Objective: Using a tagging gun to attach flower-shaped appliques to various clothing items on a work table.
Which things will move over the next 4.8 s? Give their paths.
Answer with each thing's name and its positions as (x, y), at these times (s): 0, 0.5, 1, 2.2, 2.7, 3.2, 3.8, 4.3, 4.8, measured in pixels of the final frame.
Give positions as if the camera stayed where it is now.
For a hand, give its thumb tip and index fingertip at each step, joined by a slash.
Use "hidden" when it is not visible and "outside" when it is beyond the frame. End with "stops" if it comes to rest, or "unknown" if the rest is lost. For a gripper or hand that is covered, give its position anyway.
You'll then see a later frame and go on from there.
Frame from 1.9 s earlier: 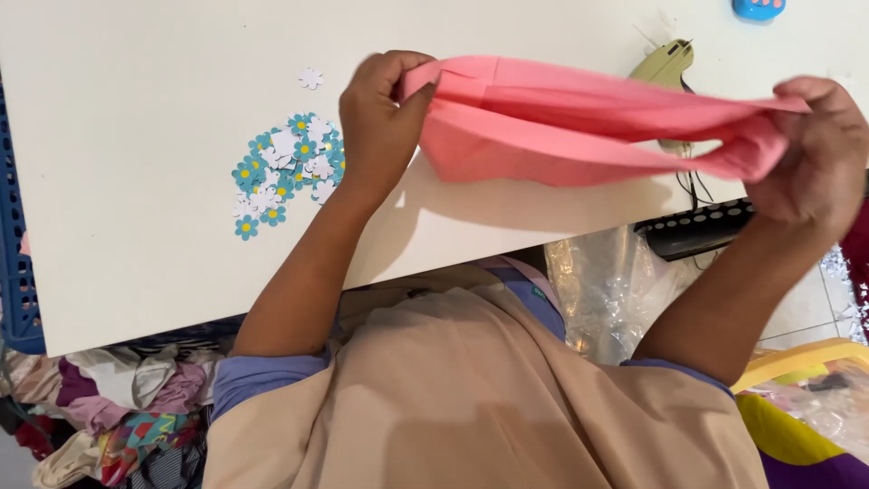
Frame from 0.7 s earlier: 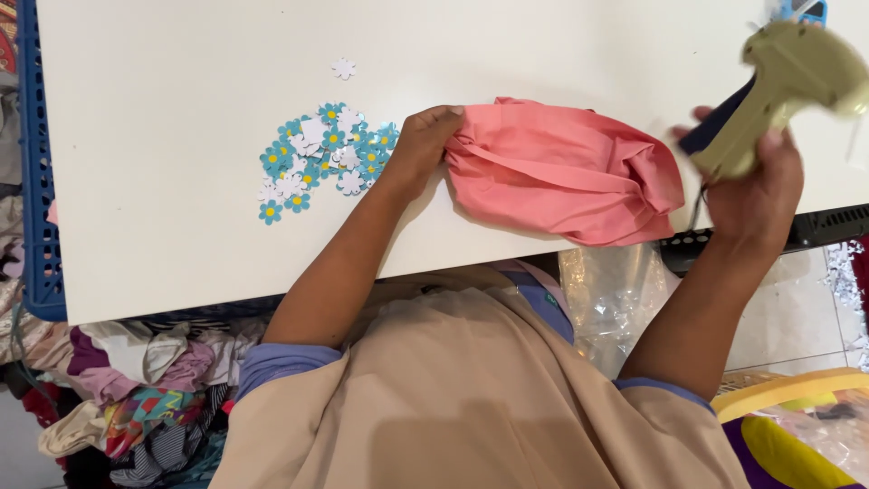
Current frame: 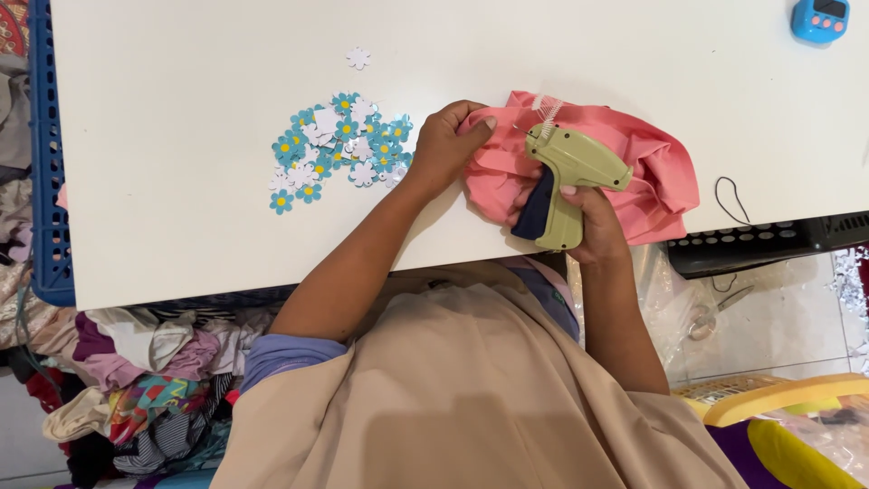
olive green tagging gun: (568, 174) (559, 174) (559, 171) (577, 147) (553, 146) stops
left hand: (492, 124)/(495, 121) (485, 120)/(491, 118) (503, 132)/(507, 119) (527, 159)/(533, 138) (377, 108)/(381, 89) (385, 120)/(386, 117) (402, 119)/(392, 117) (375, 87)/(370, 98) (367, 92)/(360, 114)
right hand: (557, 196)/(528, 171) (552, 197)/(542, 166) (552, 190)/(521, 163) (555, 172)/(537, 133) (538, 169)/(538, 126) (538, 170)/(539, 125) (539, 170)/(539, 125) (539, 171)/(542, 127) (537, 172)/(537, 133)

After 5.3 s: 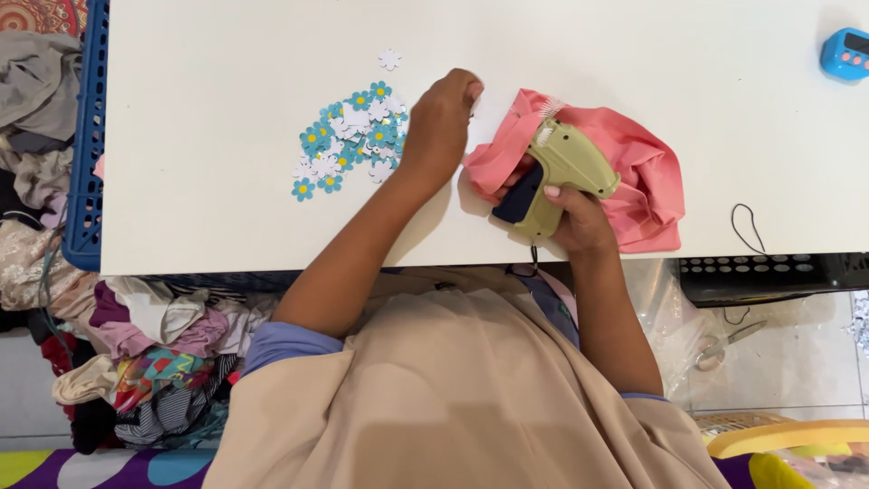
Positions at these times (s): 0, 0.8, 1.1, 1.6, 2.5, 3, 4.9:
pink underwear: (625, 166) (627, 166) (625, 165) (621, 166) (617, 168) (549, 167) hidden
olive green tagging gun: (559, 170) (560, 164) (560, 167) (555, 167) (551, 174) (650, 196) (868, 118)
flower applique: (474, 103) (497, 115) (506, 125) hidden hidden hidden hidden
left hand: (466, 90)/(472, 107) (495, 116)/(492, 115) (506, 126)/(508, 120) (511, 138)/(512, 118) (500, 129)/(509, 111) (471, 110)/(479, 106) (437, 198)/(442, 193)
right hand: (546, 190)/(530, 159) (543, 187)/(518, 161) (549, 188)/(541, 154) (527, 192)/(531, 154) (512, 182)/(514, 169) (599, 218)/(610, 185) unknown

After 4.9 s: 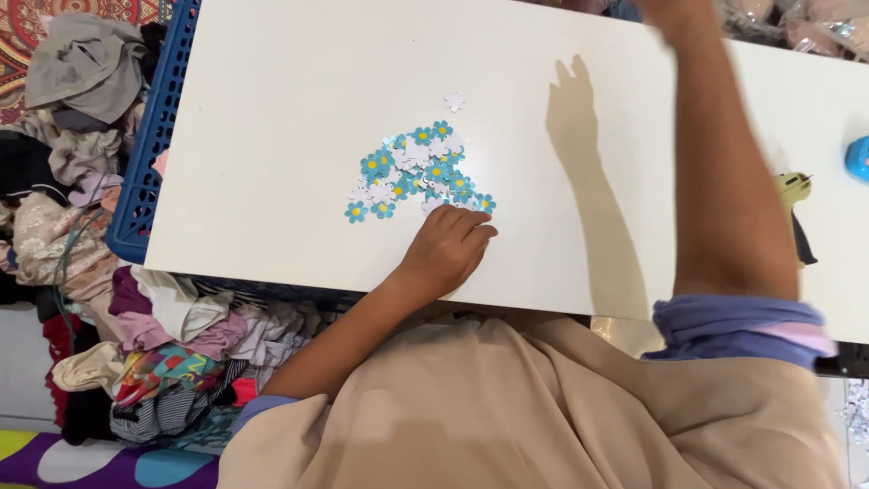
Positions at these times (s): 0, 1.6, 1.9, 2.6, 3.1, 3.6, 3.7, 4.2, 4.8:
white underwear: (179, 306) (191, 275) (529, 276) (649, 222) (636, 207) (657, 209) (651, 210) (661, 212) (640, 215)
left hand: (484, 234)/(490, 231) (116, 273)/(115, 276) (521, 226)/(528, 235) (590, 198)/(589, 162) (563, 216)/(570, 204) (583, 214)/(577, 206) (568, 220)/(567, 205) (569, 199)/(569, 197) (592, 193)/(602, 191)

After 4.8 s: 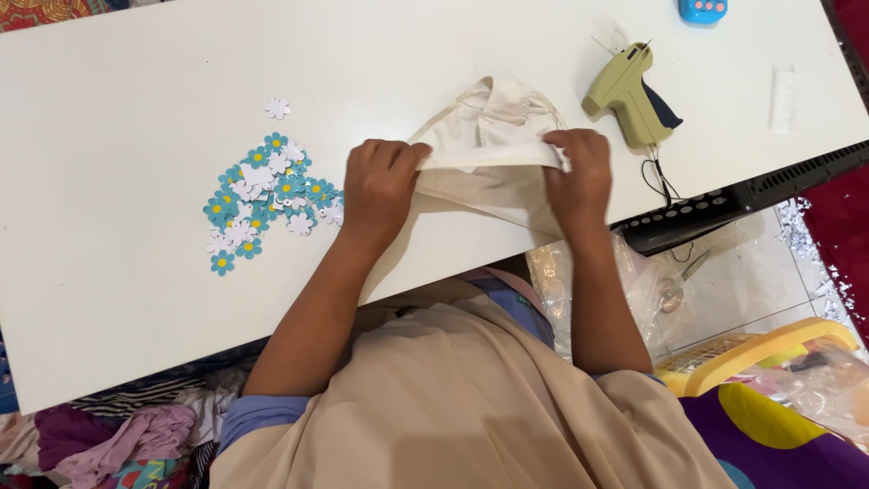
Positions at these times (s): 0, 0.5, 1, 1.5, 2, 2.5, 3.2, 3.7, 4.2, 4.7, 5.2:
olive green tagging gun: (631, 94) (631, 94) (619, 87) (594, 166) (494, 206) (491, 205) (485, 197) (473, 183) (470, 164) (464, 155) (444, 164)
white underwear: (492, 152) (514, 199) (509, 200) (483, 202) (455, 194) (450, 194) (533, 171) (534, 175) (525, 174) (478, 134) (436, 138)
left hand: (419, 157)/(426, 151) (429, 174)/(436, 185) (430, 172)/(434, 180) (432, 178)/(432, 179) (422, 165)/(429, 164) (423, 166)/(429, 163) (425, 161)/(425, 156) (417, 155)/(415, 144) (424, 163)/(417, 143) (415, 170)/(406, 145) (281, 166)/(276, 144)
right hand: (546, 153)/(546, 138) (589, 167)/(593, 155) (605, 113)/(644, 93) (624, 182)/(549, 158) (530, 218)/(473, 210) (524, 217)/(468, 209) (496, 216)/(446, 199) (465, 210)/(442, 168) (452, 202)/(455, 155) (456, 170)/(453, 139) (458, 179)/(445, 149)

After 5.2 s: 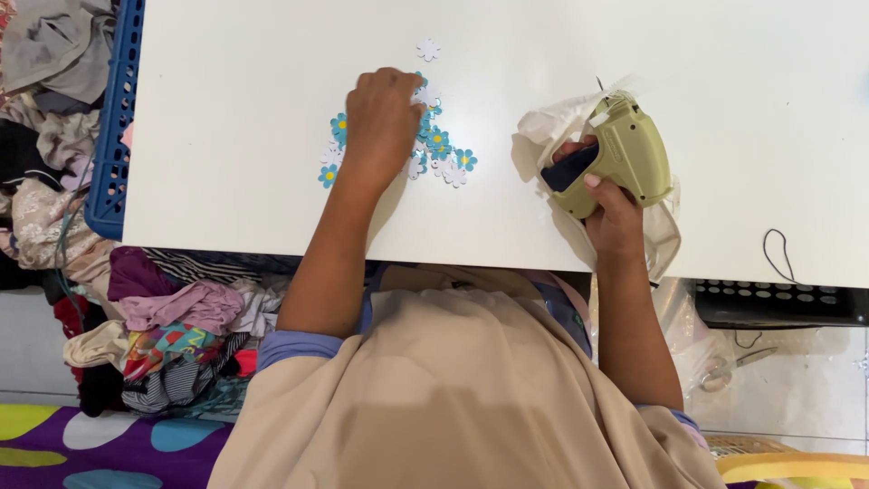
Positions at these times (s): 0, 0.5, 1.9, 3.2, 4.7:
white underwear: (584, 129) (582, 128) (654, 194) stops
left hand: (414, 105)/(418, 83) (450, 178)/(451, 155) (543, 112)/(539, 109) (544, 106)/(552, 105) (548, 121)/(552, 116)
right hand: (590, 177)/(586, 143) (584, 179)/(584, 138) (577, 193)/(558, 158) (589, 186)/(563, 149) (563, 192)/(555, 161)

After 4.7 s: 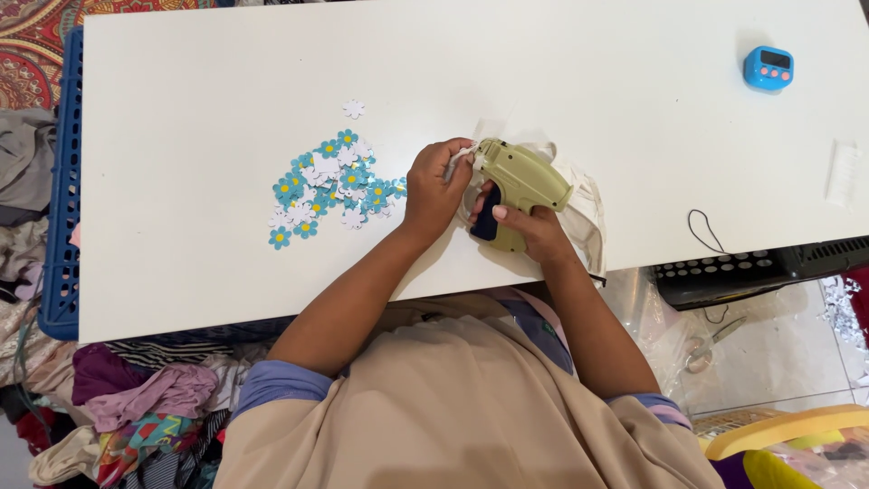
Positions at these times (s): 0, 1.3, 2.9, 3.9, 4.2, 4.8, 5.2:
olive green tagging gun: (516, 186) (517, 184) (647, 151) stops
white underwear: (573, 206) (571, 209) (515, 205) hidden hidden hidden hidden
left hand: (466, 155)/(469, 149) (462, 156)/(470, 138) (461, 159)/(459, 148) (436, 151)/(438, 139) (466, 168)/(467, 154) (54, 330)/(28, 313) (181, 349)/(158, 361)
right hand: (491, 214)/(481, 187) (489, 201)/(482, 196) (540, 213)/(567, 165) outside (462, 136)/(455, 117) (463, 147)/(459, 127) (467, 146)/(462, 130)

